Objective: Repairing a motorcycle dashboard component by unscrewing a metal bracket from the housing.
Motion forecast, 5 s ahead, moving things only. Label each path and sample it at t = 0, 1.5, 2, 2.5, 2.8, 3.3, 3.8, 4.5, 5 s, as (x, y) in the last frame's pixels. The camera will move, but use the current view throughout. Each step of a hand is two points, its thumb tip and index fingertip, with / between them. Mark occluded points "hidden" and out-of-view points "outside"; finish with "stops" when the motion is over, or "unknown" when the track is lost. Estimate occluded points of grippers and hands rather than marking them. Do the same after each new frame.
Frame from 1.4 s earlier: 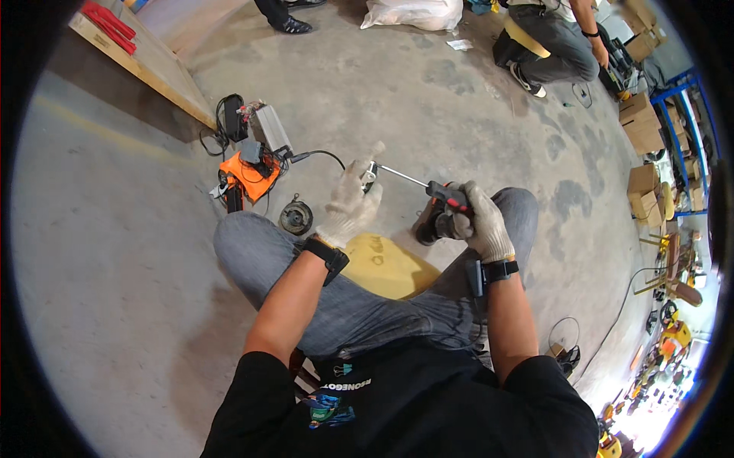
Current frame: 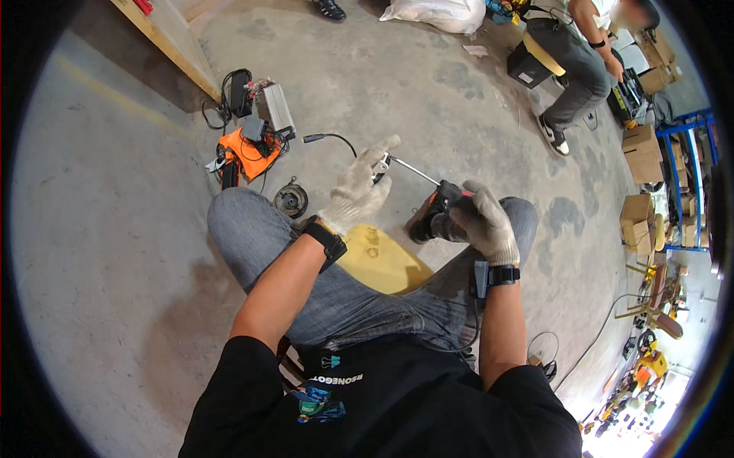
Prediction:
black dashboard housing with metal bracket and cable: (380, 169) (379, 166) (379, 166) (378, 169) (375, 172) (375, 170) (382, 170) (351, 167) (346, 178)
red and black screwdriver: (446, 189) (442, 190) (443, 190) (442, 192) (437, 186) (457, 171) (412, 142) (434, 180) (421, 203)
left hand: (383, 176)/(394, 140) (381, 176)/(388, 145) (383, 177)/(390, 148) (387, 179)/(390, 150) (390, 178)/(391, 152) (389, 179)/(391, 152) (388, 186)/(393, 155) (358, 152)/(362, 156) (353, 162)/(354, 164)
right hand: (480, 191)/(466, 185) (470, 197)/(462, 186) (474, 197)/(462, 189) (472, 195)/(459, 189) (468, 199)/(457, 188) (461, 192)/(447, 177) (392, 156)/(391, 157) (418, 188)/(422, 193) (408, 213)/(407, 216)

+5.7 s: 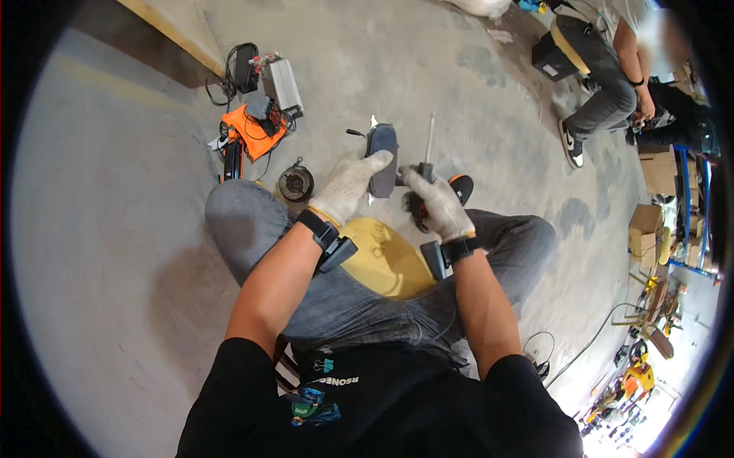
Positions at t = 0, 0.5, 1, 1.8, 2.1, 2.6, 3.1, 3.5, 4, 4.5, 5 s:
black dashboard housing with metal bracket and cable: (382, 159) (398, 168) (395, 170) (388, 176) (388, 179) stops
red and black screwdriver: (427, 169) (418, 187) (431, 177) (460, 193) (460, 194) (457, 202) (458, 197) stops
left hand: (385, 156)/(389, 159) (383, 129)/(416, 140) (390, 140)/(409, 152) (387, 144)/(402, 156) (389, 145)/(405, 158) (393, 150)/(405, 154) (396, 149)/(405, 148) stops
right hand: (409, 171)/(402, 174) (406, 193)/(397, 192) (411, 194)/(417, 188) (488, 207)/(477, 195) (487, 205)/(475, 194) (485, 202)/(466, 209) (483, 205)/(471, 202) (492, 200)/(475, 198) (490, 200)/(477, 195) (498, 198)/(482, 192) (491, 201)/(483, 193)

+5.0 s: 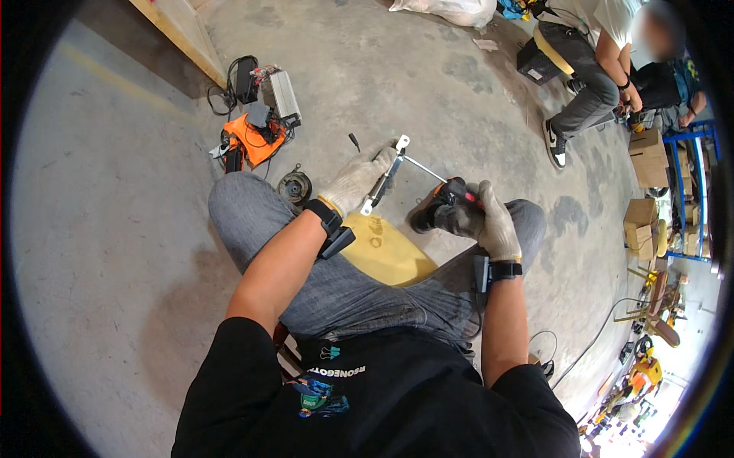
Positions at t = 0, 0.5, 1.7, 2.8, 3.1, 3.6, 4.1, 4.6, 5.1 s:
black dashboard housing with metal bracket and cable: (385, 177) (386, 176) (385, 174) (383, 168) (371, 155) (371, 155) (370, 153) (372, 155) (363, 156)
red and black screwdriver: (452, 187) (454, 186) (452, 187) (457, 184) (456, 183) (455, 187) (453, 188) (453, 189) (474, 177)
left hand: (393, 149)/(399, 145) (392, 148)/(398, 145) (391, 145)/(396, 141) (379, 137)/(392, 151) (386, 154)/(386, 143) (381, 156)/(389, 137) (382, 157)/(388, 139) (381, 158)/(391, 139) (375, 156)/(381, 146)
right hand: (482, 191)/(473, 186) (476, 194)/(469, 187) (478, 196)/(469, 189) (486, 189)/(474, 186) (485, 188)/(474, 186) (485, 191)/(473, 188) (484, 192)/(472, 189) (483, 191)/(471, 189) (500, 181)/(485, 184)

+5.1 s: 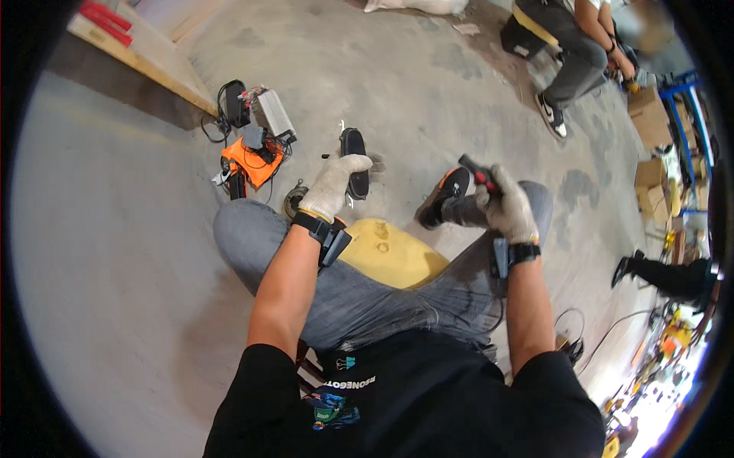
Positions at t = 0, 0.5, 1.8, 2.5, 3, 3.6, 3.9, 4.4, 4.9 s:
black dashboard housing with metal bracket and cable: (354, 164) (362, 174) (367, 158) (353, 153) (363, 175) (397, 198) (407, 188) (400, 194) (385, 174)
red and black screwdriver: (470, 166) (494, 140) (491, 145) (469, 161) (437, 173) (431, 167) (440, 161) (437, 159) (446, 160)
left hand: (366, 162)/(371, 150) (374, 173)/(377, 176) (378, 142)/(382, 151) (333, 133)/(356, 138) (359, 154)/(375, 166) (406, 177)/(413, 192) (397, 178)/(394, 161) (408, 179)/(424, 187) (376, 155)/(401, 173)
right hand: (497, 166)/(483, 171) (512, 147)/(492, 151) (494, 157)/(484, 155) (472, 164)/(466, 171) (441, 174)/(436, 180) (416, 180)/(414, 174) (426, 173)/(427, 169) (423, 175)/(422, 170) (447, 172)/(437, 166)

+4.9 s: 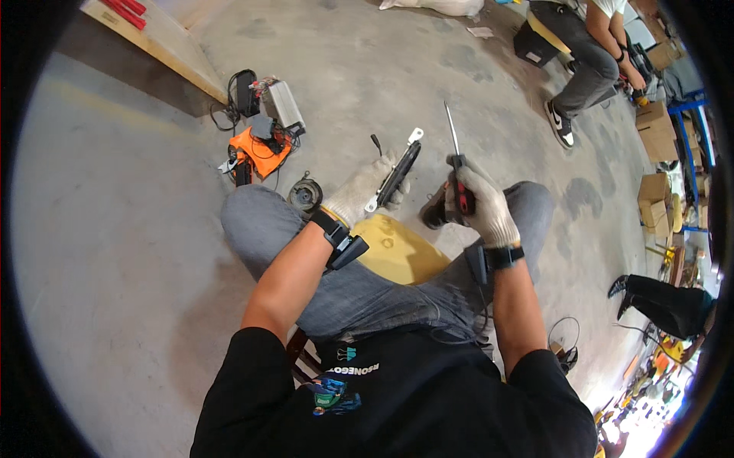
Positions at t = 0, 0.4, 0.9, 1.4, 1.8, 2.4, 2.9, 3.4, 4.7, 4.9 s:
black dashboard housing with metal bracket and cable: (397, 173) (381, 159) stops
red and black screwdriver: (459, 164) (451, 186) (447, 187) (444, 192) (449, 185) (446, 186) (446, 179) stops
left hand: (390, 154)/(412, 173) (366, 137)/(391, 158) (367, 138)/(392, 151) (371, 140)/(385, 152) (374, 141)/(387, 153) (375, 142)/(386, 160) stops
right hand: (459, 176)/(449, 169) (467, 207)/(460, 188) (474, 197)/(463, 185) (476, 189)/(458, 190) (480, 182)/(468, 180) (473, 190)/(464, 187) (478, 175)/(464, 171) (485, 162)/(470, 162) (482, 170)/(467, 173) (477, 171)/(463, 172)

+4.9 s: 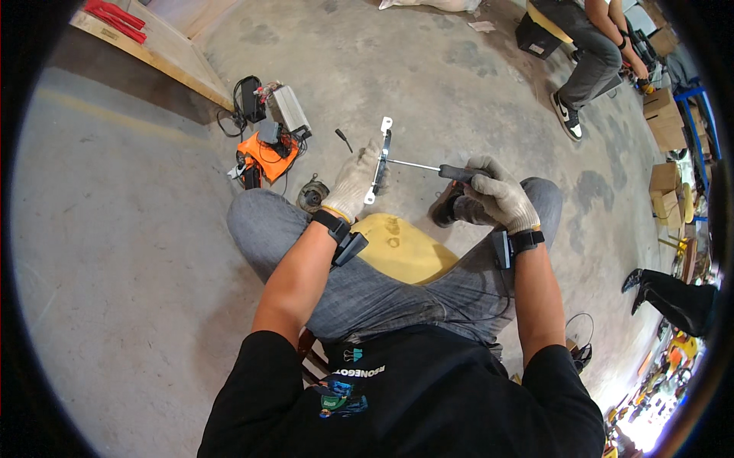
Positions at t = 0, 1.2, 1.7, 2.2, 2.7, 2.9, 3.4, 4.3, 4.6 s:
black dashboard housing with metal bracket and cable: (381, 160) (380, 160) (380, 160) (380, 160) (365, 148) (364, 147) (364, 150) (369, 156) (392, 169)
red and black screwdriver: (447, 172) (445, 175) (445, 173) (447, 172) (451, 170) (451, 170) (451, 172) (457, 169) (471, 158)
left hand: (372, 140)/(384, 160) (369, 140)/(382, 160) (369, 140)/(382, 160) (370, 141)/(383, 160) (346, 132)/(371, 148) (372, 142)/(377, 151) (374, 145)/(379, 145) (382, 151)/(384, 154) (402, 165)/(402, 173)
right hand: (477, 164)/(464, 165) (473, 175)/(461, 172) (474, 173)/(463, 172) (478, 164)/(464, 167) (480, 165)/(469, 167) (480, 164)/(470, 167) (481, 165)/(470, 168) (483, 167)/(474, 169) (495, 162)/(486, 165)

